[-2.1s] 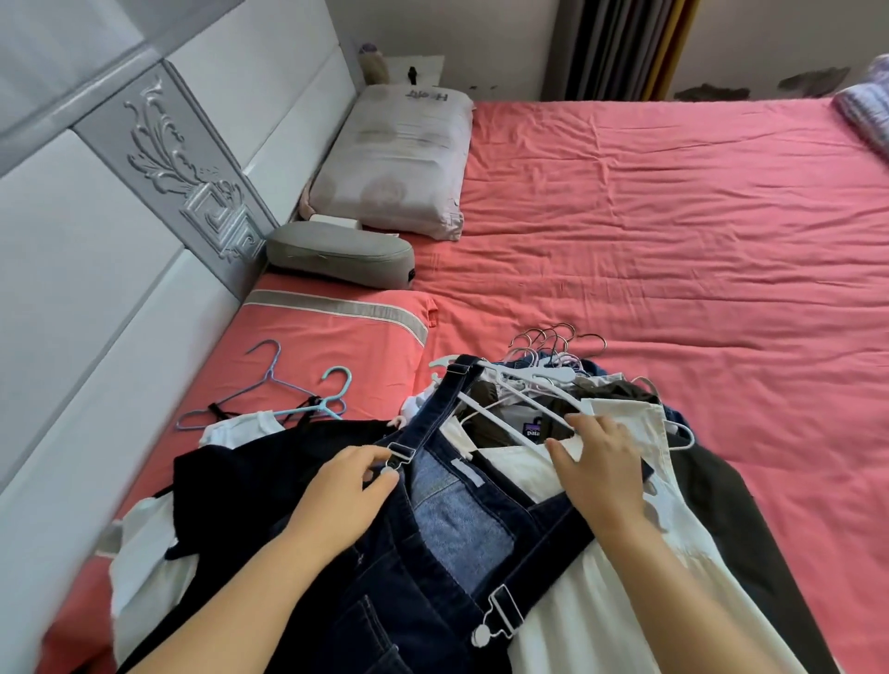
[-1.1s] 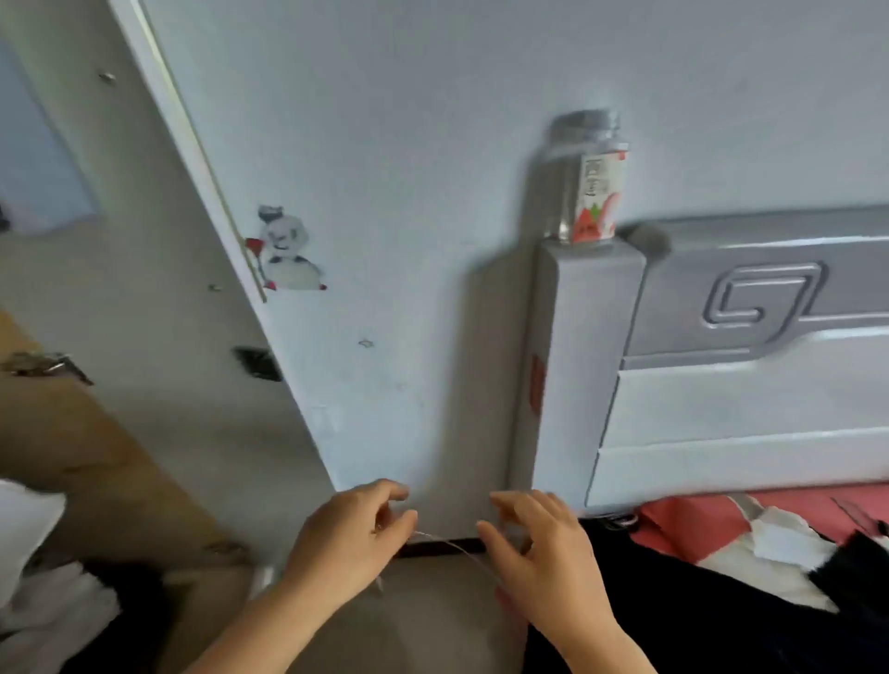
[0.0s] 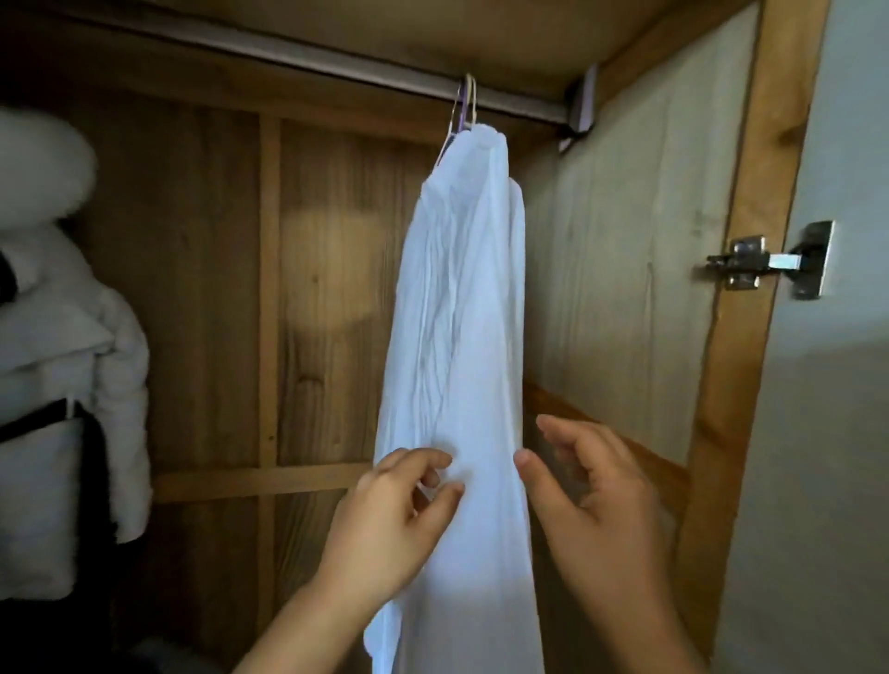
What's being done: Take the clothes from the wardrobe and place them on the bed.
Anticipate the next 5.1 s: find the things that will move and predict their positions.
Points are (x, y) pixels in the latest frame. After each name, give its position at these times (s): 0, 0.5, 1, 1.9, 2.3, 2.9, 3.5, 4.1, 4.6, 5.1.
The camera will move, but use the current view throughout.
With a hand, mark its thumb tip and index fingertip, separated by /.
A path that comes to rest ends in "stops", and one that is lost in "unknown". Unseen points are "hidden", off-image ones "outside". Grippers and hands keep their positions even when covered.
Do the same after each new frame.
white pleated skirt on wire hanger: (458, 403) (458, 403) (433, 244) (454, 226) (471, 308) (517, 622) outside hidden hidden hidden
left hand: (464, 480)/(458, 458) (431, 269)/(430, 258) (430, 200)/(429, 192) (422, 191)/(420, 170) (436, 220)/(444, 215) (489, 437)/(490, 449) outside unknown
right hand: (510, 452)/(524, 418) (478, 153)/(500, 114) (451, 155)/(471, 133) (507, 145)/(526, 148) (526, 256)/(552, 235) (619, 600)/(677, 573) outside unknown

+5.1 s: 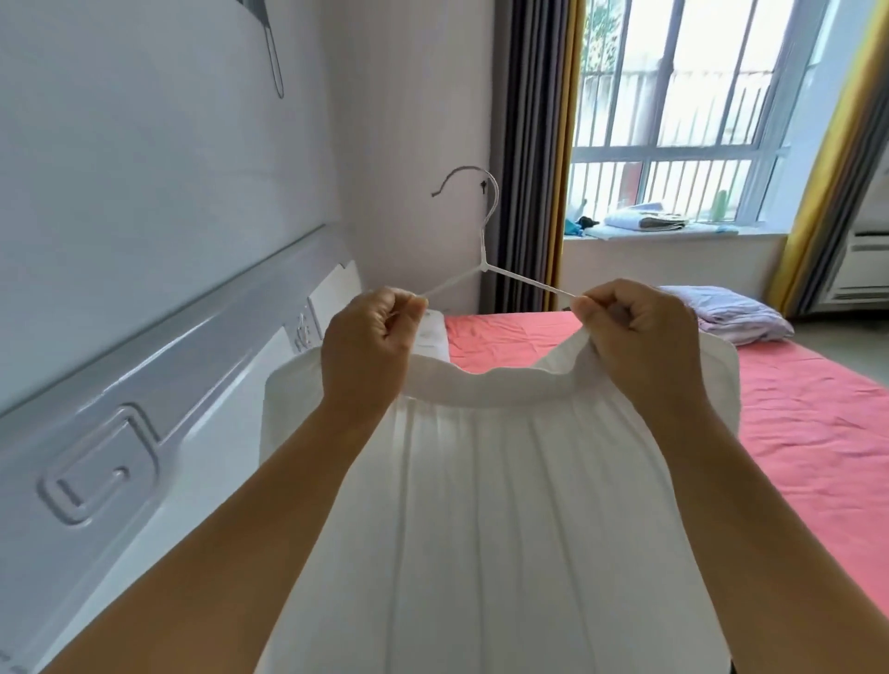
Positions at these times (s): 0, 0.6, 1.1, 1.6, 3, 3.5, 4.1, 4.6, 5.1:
white pleated skirt on wire hanger: (493, 535) (540, 451) (532, 492) stops
left hand: (419, 298)/(419, 304) (482, 421)/(480, 417) (479, 460)/(478, 459) (423, 499)/(418, 497) unknown
right hand: (577, 298)/(578, 309) (564, 388)/(565, 393) (548, 456)/(547, 457) (466, 494)/(464, 488) unknown

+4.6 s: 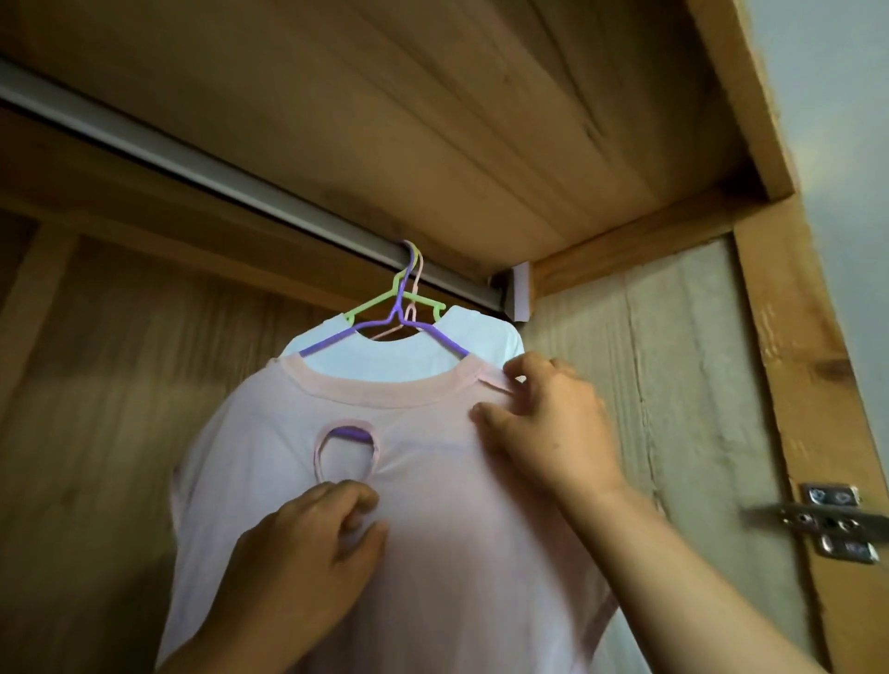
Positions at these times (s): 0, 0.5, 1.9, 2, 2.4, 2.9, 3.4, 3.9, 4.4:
pink top on purple hanger: (417, 535) (402, 476) hidden hidden hidden hidden hidden hidden hidden
left hand: (398, 507)/(392, 480) (362, 503)/(371, 487) unknown
right hand: (482, 400)/(501, 364) (510, 337)/(507, 324) unknown

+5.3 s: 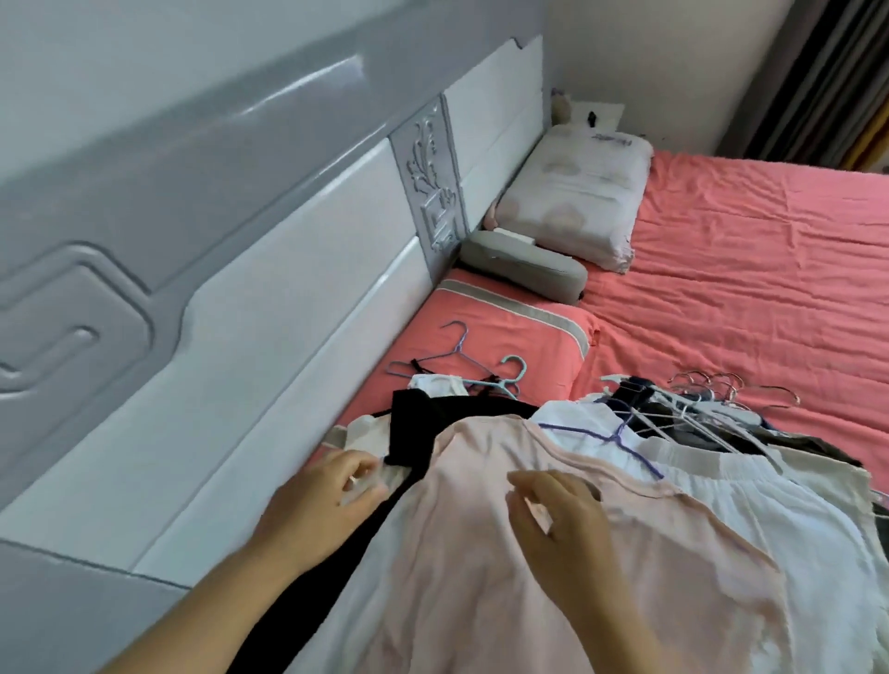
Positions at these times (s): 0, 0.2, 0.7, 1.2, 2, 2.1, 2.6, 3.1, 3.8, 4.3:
left hand: (388, 484)/(383, 464) (233, 583)/(234, 554) unknown
right hand: (513, 495)/(501, 484) (333, 566)/(332, 552) outside unknown

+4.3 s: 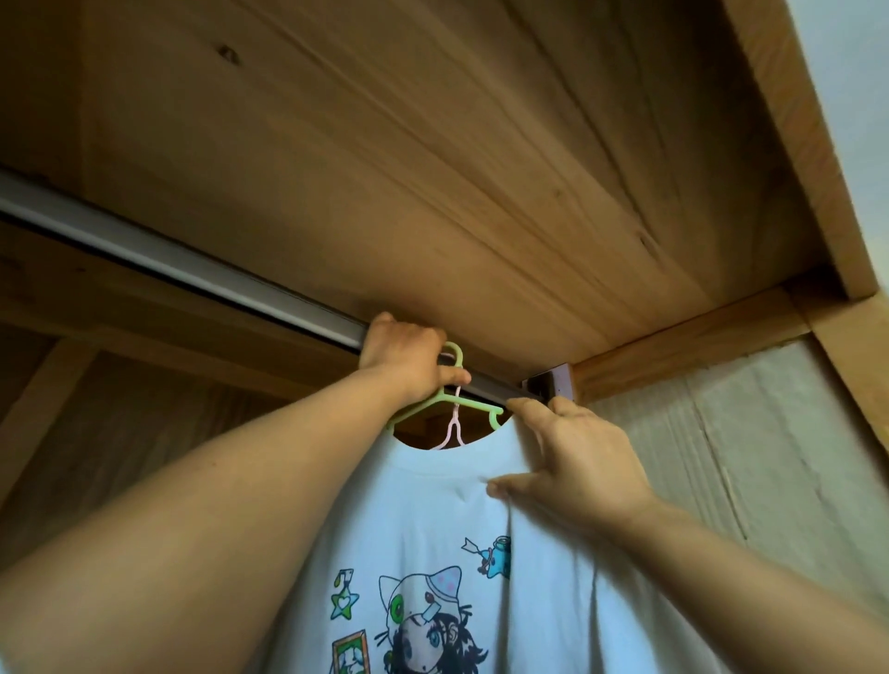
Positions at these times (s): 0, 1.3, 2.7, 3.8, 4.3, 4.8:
left hand: (473, 365)/(440, 345) outside unknown

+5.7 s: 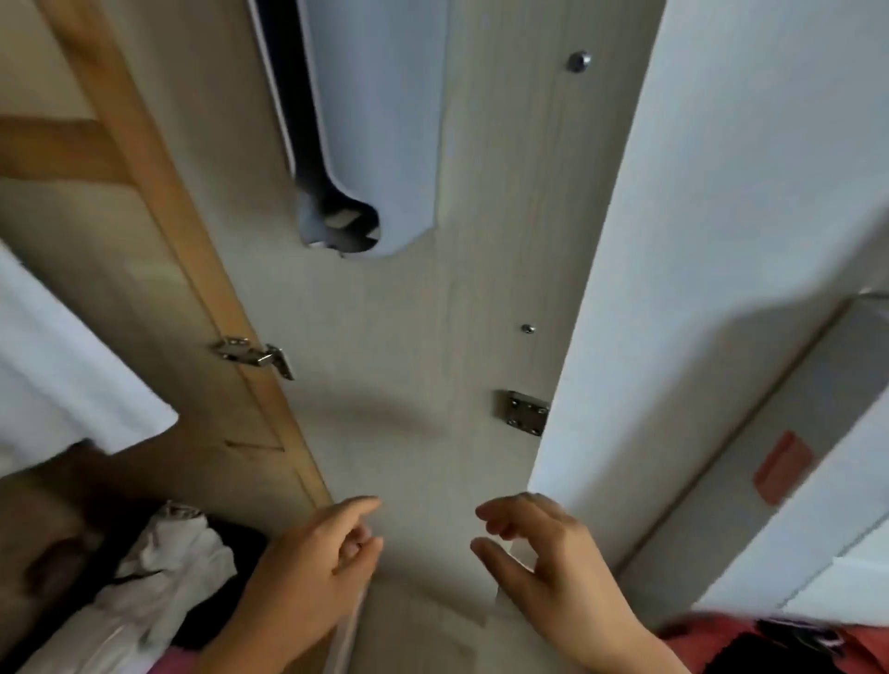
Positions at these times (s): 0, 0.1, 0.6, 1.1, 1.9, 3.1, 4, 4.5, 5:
white red-trimmed long-sleeve shirt on pink hanger: (62, 375) (62, 375) (62, 375) (62, 375) hidden outside (462, 634) outside outside
left hand: (392, 541)/(394, 504) (329, 533)/(333, 494) (34, 520)/(27, 482) outside unknown
right hand: (471, 544)/(472, 504) (406, 529)/(404, 491) (143, 417)/(127, 385) outside unknown

